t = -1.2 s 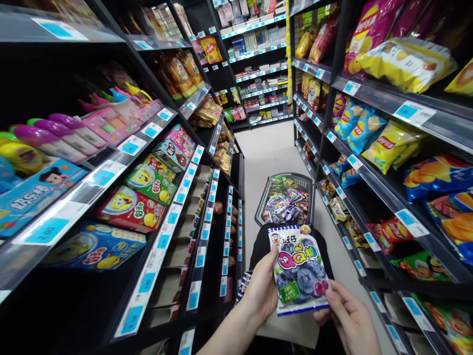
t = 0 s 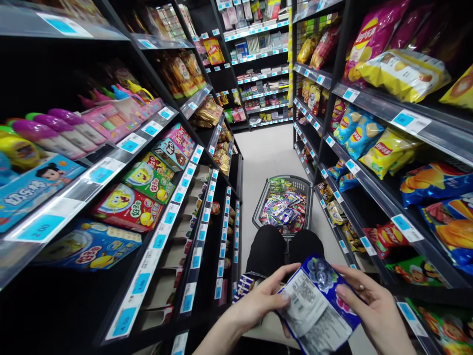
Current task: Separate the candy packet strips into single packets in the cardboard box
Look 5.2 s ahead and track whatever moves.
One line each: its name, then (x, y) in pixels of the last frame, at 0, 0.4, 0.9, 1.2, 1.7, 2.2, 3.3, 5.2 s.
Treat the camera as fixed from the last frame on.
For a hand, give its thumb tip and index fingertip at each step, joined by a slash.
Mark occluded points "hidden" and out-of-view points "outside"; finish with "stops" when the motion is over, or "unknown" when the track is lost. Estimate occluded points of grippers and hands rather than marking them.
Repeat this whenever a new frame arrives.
blueberry gummy candy packet: (318, 306) (313, 285) (318, 289) (317, 294) (322, 296) (322, 300) (324, 300) (312, 304)
left hand: (293, 304)/(304, 269) (297, 307)/(276, 245) (293, 288)/(295, 288) (288, 280)/(286, 294) (295, 293)/(286, 260) (304, 325)/(299, 282) (301, 314)/(298, 280) (275, 276)/(268, 287)
right hand: (335, 286)/(329, 269) (338, 284)/(337, 263) (345, 293)/(342, 293) unknown

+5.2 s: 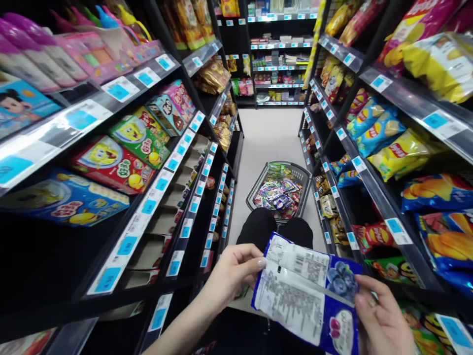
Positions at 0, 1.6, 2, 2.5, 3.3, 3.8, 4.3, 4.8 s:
blueberry gummy candy packet: hidden hidden (239, 275) (260, 284) (291, 258) (282, 265) (285, 268) (283, 280)
left hand: (272, 261)/(263, 269) (222, 282)/(233, 252) (226, 270)/(235, 250) (227, 271)/(236, 254) (276, 273)/(258, 252) (283, 264)/(289, 274) (287, 264)/(291, 273) (273, 266)/(276, 243)

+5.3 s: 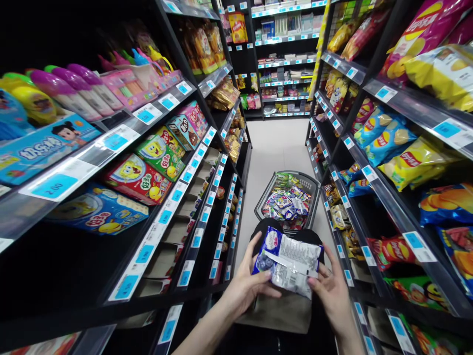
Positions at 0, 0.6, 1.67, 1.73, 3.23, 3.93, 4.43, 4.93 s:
blueberry gummy candy packet: (288, 261) (293, 289) (299, 286) (304, 286) (302, 302) (304, 288) (304, 283) (300, 284)
left hand: (273, 270)/(261, 232) (274, 282)/(277, 284) (274, 267)/(264, 277) (277, 274)/(270, 268) (272, 275)/(274, 274) (275, 271)/(266, 288) (294, 276)/(294, 270) (290, 273)/(292, 274)
right hand: (310, 275)/(321, 243) (323, 299)/(318, 301) (328, 288)/(330, 308) (324, 289)/(324, 308) unknown

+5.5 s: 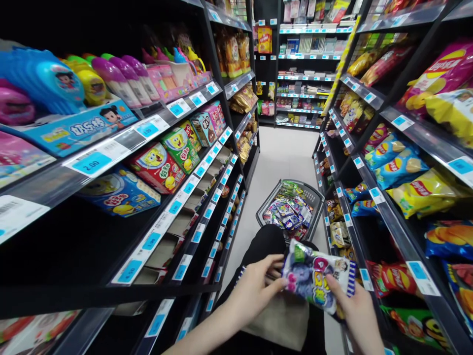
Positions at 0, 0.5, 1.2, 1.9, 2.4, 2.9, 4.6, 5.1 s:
blueberry gummy candy packet: hidden hidden (244, 290) (300, 317) (300, 320) (288, 280) (301, 311) (298, 302)
open cardboard candy box: (275, 311) (271, 308) (270, 302) (270, 309) stops
left hand: (283, 282)/(288, 272) (242, 302)/(252, 280) (229, 286)/(243, 275) (278, 321)/(277, 266) (279, 325)/(277, 279) (299, 325)/(299, 288) (266, 301)/(281, 287) (282, 282)/(273, 295)

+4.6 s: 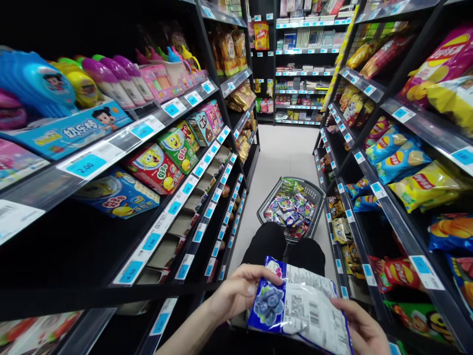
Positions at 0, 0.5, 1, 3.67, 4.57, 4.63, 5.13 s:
blueberry gummy candy packet: (299, 307) (296, 298) hidden (317, 301) (324, 304) (320, 324) (310, 291)
left hand: (264, 298)/(280, 283) (280, 279)/(271, 291) (287, 285)/(288, 264) (306, 309)/(309, 289) (281, 291)/(312, 295) (280, 286)/(313, 309) (293, 303)/(292, 285)

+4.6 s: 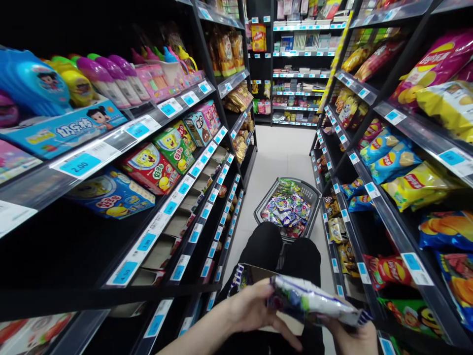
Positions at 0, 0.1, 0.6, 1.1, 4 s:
blueberry gummy candy packet: (318, 301) (314, 321) (305, 289) (304, 218) hidden
left hand: (275, 288)/(307, 292) (275, 284)/(308, 306) (288, 301)/(287, 284) (242, 305)/(246, 300) (292, 287)/(287, 252)
right hand: (322, 308)/(317, 306) (335, 327)/(321, 323) (305, 296)/(304, 286) (315, 219)/(315, 218) unknown

